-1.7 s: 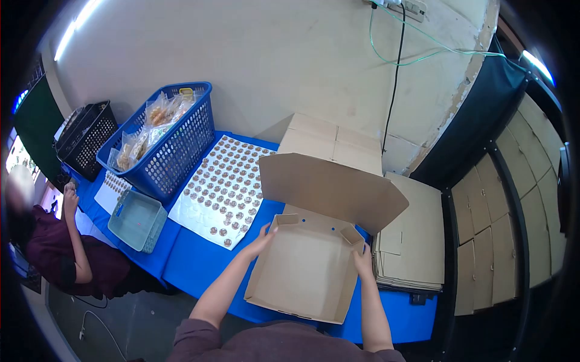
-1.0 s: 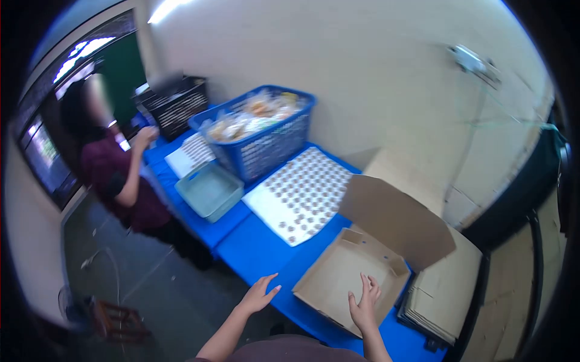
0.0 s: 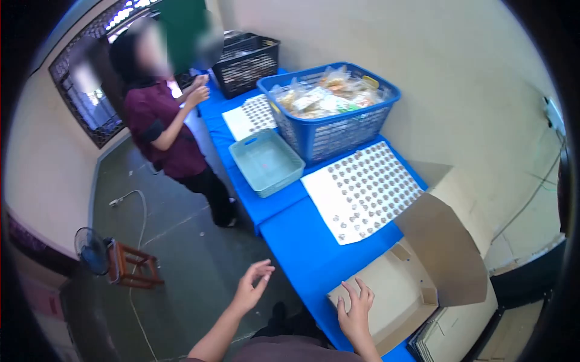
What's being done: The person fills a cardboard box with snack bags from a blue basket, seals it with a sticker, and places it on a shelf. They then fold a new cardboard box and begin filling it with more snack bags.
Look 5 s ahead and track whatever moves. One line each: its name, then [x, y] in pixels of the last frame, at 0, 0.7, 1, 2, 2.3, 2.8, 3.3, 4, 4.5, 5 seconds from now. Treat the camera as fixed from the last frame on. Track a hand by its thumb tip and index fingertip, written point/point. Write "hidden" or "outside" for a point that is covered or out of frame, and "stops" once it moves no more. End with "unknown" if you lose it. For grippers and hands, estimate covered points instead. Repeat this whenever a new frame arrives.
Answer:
clear bag of cashews: hidden hidden [322, 122] [322, 122] [322, 122] [322, 122] [322, 122] [322, 122] [324, 110] [340, 86]
clear bag of orange snacks: hidden hidden [296, 106] [296, 106] [296, 106] [296, 106] [296, 106] [296, 106] [295, 112] [304, 96]
left hand: [268, 276]/[268, 262] [284, 125]/[288, 121] [282, 81]/[286, 80] [290, 86]/[290, 89] [291, 86]/[290, 88] stops
right hand: [341, 300]/[344, 285] [358, 257]/[376, 246] [314, 157]/[320, 143] [323, 113]/[334, 118] [325, 101]/[340, 108] [304, 103]/[322, 105] [299, 113]/[308, 114] [303, 111]/[325, 112] [298, 112]/[322, 113] [317, 94]/[335, 86]

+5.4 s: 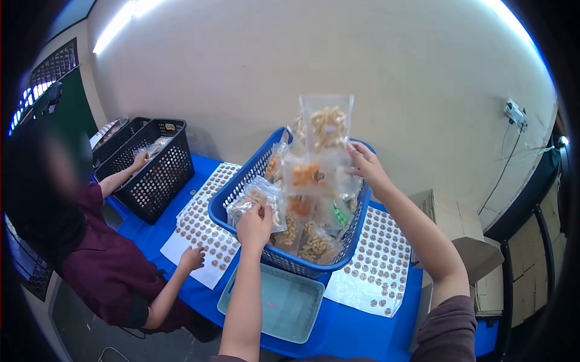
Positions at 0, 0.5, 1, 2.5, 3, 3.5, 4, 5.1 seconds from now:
clear bag of brown snacks: hidden [280, 199] [262, 192] [402, 305] [427, 322] [454, 332] [455, 333] [448, 342]
clear bag of cashews: [326, 125] [303, 198] [303, 198] [303, 198] hidden hidden hidden hidden
clear bag of orange snacks: [310, 175] [289, 247] hidden hidden hidden hidden hidden hidden
left hand: [268, 206]/[264, 211] [268, 207]/[265, 213] [267, 208]/[265, 213] [358, 325]/[351, 304] [423, 332]/[422, 326] [452, 332]/[449, 329] [454, 342]/[446, 338] [447, 339]/[444, 340]
right hand: [349, 147]/[345, 146] [333, 170]/[327, 172] [260, 192]/[259, 185] [418, 293]/[420, 280] [430, 332]/[423, 325] [459, 333]/[450, 332] [461, 329]/[457, 327] [455, 336]/[448, 338]

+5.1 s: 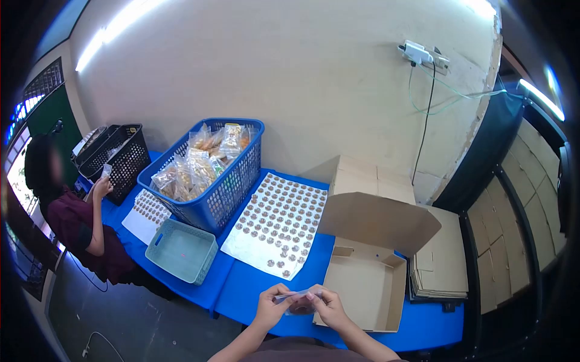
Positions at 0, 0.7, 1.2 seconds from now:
clear bag of brown snacks: [299, 300] [318, 286] [305, 296]
left hand: [297, 296]/[293, 297] [323, 308]/[317, 280] [298, 291]/[302, 288]
right hand: [309, 296]/[303, 297] [321, 287]/[317, 277] [310, 285]/[304, 286]

